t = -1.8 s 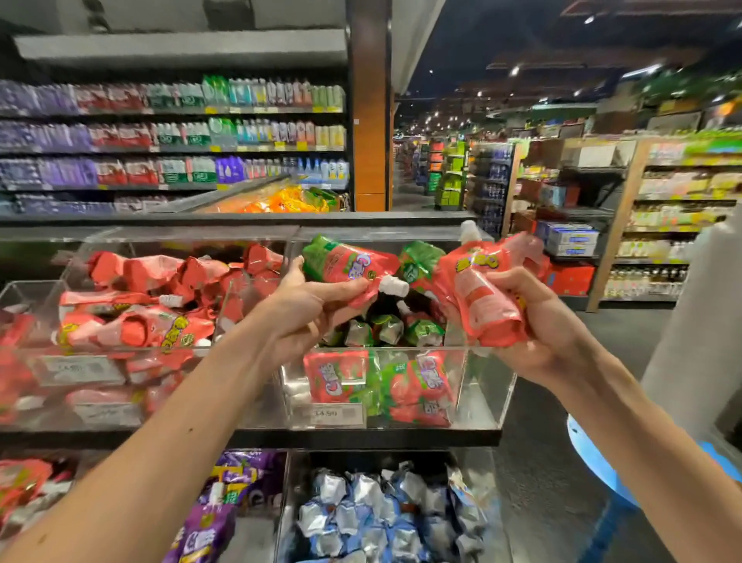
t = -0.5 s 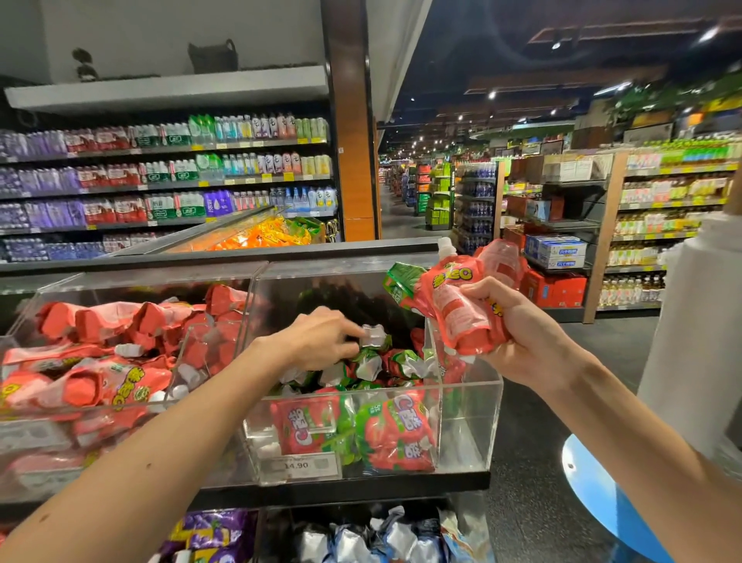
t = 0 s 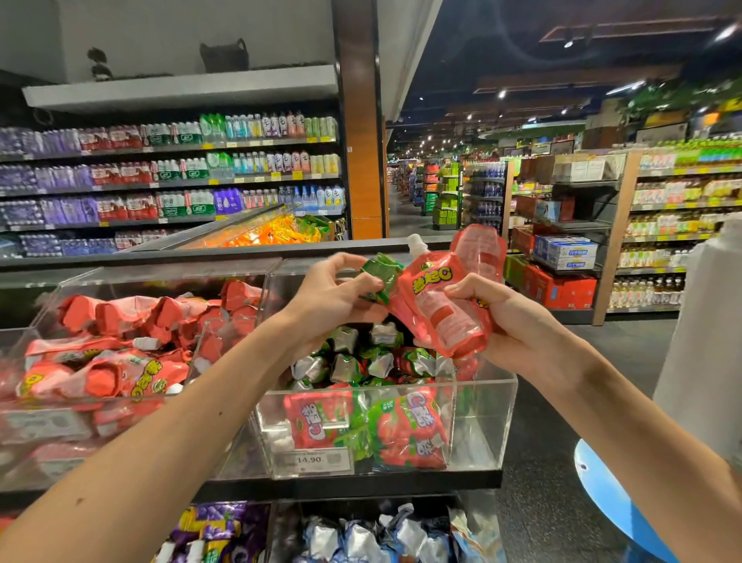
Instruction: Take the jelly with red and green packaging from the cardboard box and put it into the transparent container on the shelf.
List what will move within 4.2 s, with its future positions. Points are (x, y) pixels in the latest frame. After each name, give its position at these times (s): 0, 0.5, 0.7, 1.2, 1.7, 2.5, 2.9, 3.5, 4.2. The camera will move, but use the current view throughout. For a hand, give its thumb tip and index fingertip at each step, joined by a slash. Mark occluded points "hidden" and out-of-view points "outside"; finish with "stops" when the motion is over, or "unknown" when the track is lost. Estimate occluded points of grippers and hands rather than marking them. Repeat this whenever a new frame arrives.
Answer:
red and green jelly pouch: (385, 280) (420, 309) (425, 323) (419, 336) hidden hidden hidden hidden hidden
red jelly pouch: (439, 304) (481, 294) (488, 299) (464, 314) (286, 378) outside outside outside outside
red jelly pouch: (479, 254) (523, 246) (533, 252) (506, 266) (335, 323) outside outside outside outside
left hand: (381, 282)/(375, 269) (399, 320)/(420, 302) (404, 323)/(435, 303) (399, 338)/(425, 319) (286, 390)/(288, 387) outside outside outside outside
right hand: (444, 296)/(427, 287) (476, 279)/(467, 272) (483, 287)/(470, 279) (457, 302)/(449, 294) (287, 334)/(281, 340) outside outside outside outside

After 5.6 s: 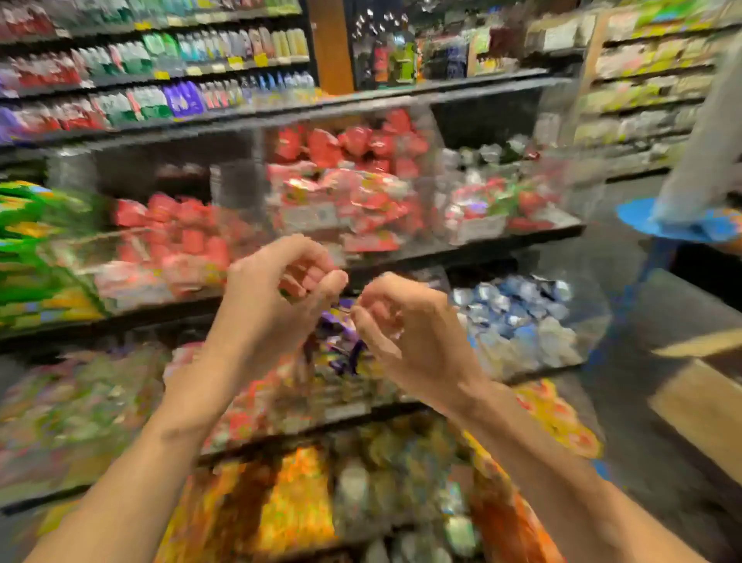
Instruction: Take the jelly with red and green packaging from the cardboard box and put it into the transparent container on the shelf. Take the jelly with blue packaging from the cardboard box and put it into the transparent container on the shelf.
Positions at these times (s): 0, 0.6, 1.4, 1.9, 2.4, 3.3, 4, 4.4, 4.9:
blue jelly pouch: hidden hidden (730, 435) (730, 435) (730, 435) (732, 437) outside outside outside
left hand: (344, 276)/(335, 279) outside outside outside outside (728, 442)/(728, 441) outside outside outside
right hand: (361, 306)/(369, 311) outside outside outside outside outside outside outside outside

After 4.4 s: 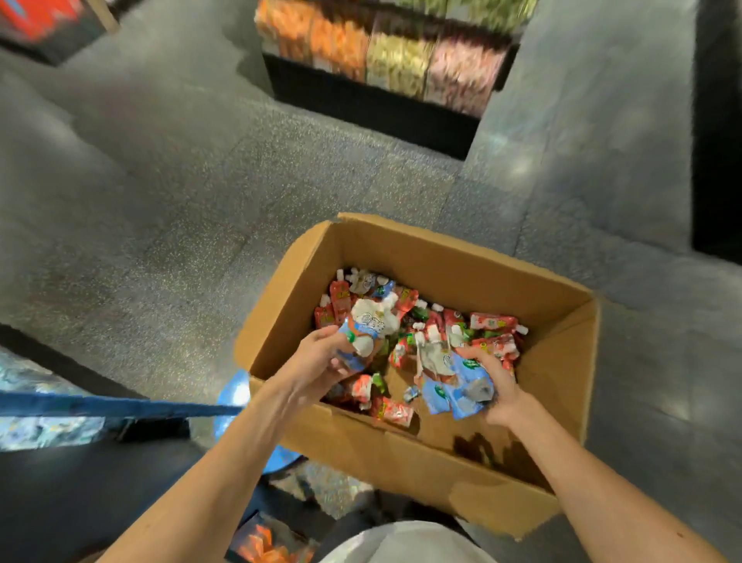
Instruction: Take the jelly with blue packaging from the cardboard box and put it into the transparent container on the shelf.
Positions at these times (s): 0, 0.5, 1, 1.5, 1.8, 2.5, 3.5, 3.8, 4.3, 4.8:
bunch of blue jelly pouches: (453, 378) (449, 349) hidden hidden hidden hidden hidden outside outside outside
blue jelly pouch: (365, 331) (302, 392) hidden hidden hidden outside hidden hidden hidden hidden
left hand: (357, 354)/(358, 340) (325, 375)/(326, 348) unknown
right hand: (450, 364)/(432, 372) (466, 289)/(389, 296) unknown

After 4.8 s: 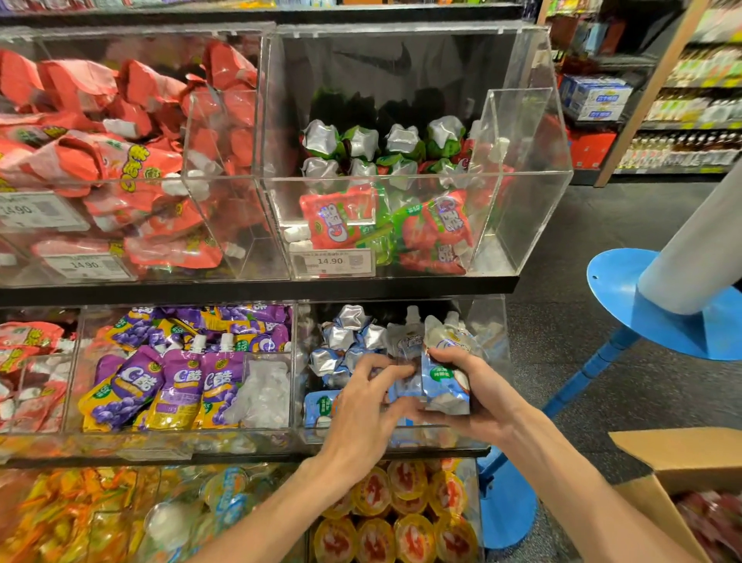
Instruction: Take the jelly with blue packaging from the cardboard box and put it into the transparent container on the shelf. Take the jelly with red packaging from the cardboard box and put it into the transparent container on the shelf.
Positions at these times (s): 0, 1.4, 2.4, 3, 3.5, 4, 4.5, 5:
bunch of blue jelly pouches: (436, 369) (446, 335) hidden hidden hidden hidden hidden hidden
bunch of red jelly pouches: hidden hidden (701, 530) (701, 530) (704, 530) (718, 539) outside outside
left hand: (415, 396)/(414, 367) (400, 321)/(402, 317) outside outside/(681, 560) outside/(694, 553) (738, 561)/(711, 548) outside outside
right hand: (424, 354)/(406, 368) (464, 328)/(468, 332) outside outside outside outside outside outside

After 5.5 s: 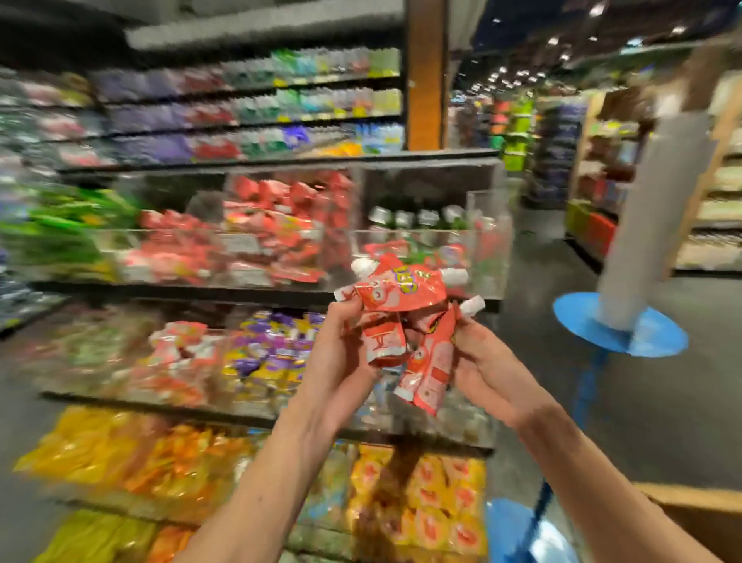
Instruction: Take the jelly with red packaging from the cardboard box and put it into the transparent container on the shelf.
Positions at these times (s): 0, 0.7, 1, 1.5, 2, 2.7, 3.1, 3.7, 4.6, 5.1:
bunch of red jelly pouches: (394, 305) (116, 268) (83, 249) (63, 208) (60, 189) (85, 193) (109, 197) (101, 185) (122, 194) (116, 199)
red jelly pouch: (432, 362) (141, 305) (102, 288) (78, 224) (149, 184) (204, 219) (206, 223) hidden hidden hidden
red jelly pouch: hidden hidden hidden hidden hidden hidden hidden (106, 171) (177, 181) (175, 185)
left hand: (365, 298)/(397, 293) (93, 260)/(129, 262) (52, 243)/(90, 246) (51, 205)/(52, 198) (46, 182)/(49, 180) (79, 186)/(81, 184) (101, 188)/(112, 188) (98, 172)/(93, 172) (128, 193)/(130, 177) (122, 196)/(128, 182)
right hand: (437, 319)/(411, 309) (140, 278)/(139, 273) (107, 263)/(96, 274) (89, 235)/(88, 220) (153, 194)/(162, 178) (202, 204)/(213, 200) (201, 209)/(217, 206) (110, 168)/(123, 180) (175, 157)/(167, 174) (169, 188)/(177, 176)

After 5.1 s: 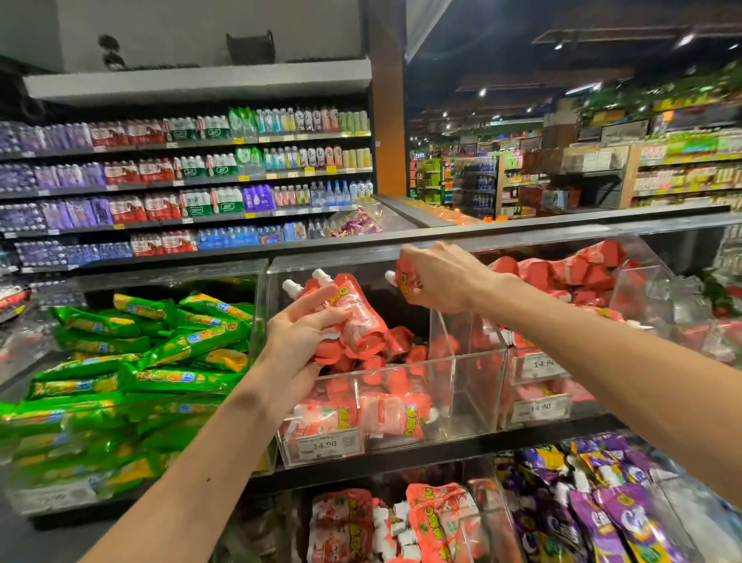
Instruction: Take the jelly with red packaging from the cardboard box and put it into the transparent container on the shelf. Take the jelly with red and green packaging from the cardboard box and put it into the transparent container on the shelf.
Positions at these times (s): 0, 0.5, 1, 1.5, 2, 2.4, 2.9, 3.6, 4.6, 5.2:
bunch of red jelly pouches: (347, 318) (338, 319) (325, 316) (323, 309) (319, 388) (321, 398) (321, 398) (321, 398) hidden hidden
red jelly pouch: (409, 280) (423, 322) hidden hidden hidden hidden hidden hidden hidden hidden
red jelly pouch: hidden hidden hidden (362, 292) (376, 287) (371, 293) (381, 360) (382, 378) hidden hidden
left hand: (353, 312)/(345, 283) (346, 313)/(337, 284) (333, 308)/(325, 282) (322, 303)/(348, 264) (331, 397)/(334, 367) (368, 348)/(354, 347) (361, 357)/(364, 347) (366, 334)/(358, 338) outside outside
right hand: (403, 285)/(408, 265) (411, 297)/(404, 292) (394, 308)/(392, 312) (368, 323)/(364, 285) (390, 318)/(385, 284) (371, 333)/(375, 315) (391, 319)/(379, 290) (372, 331)/(386, 347) unknown

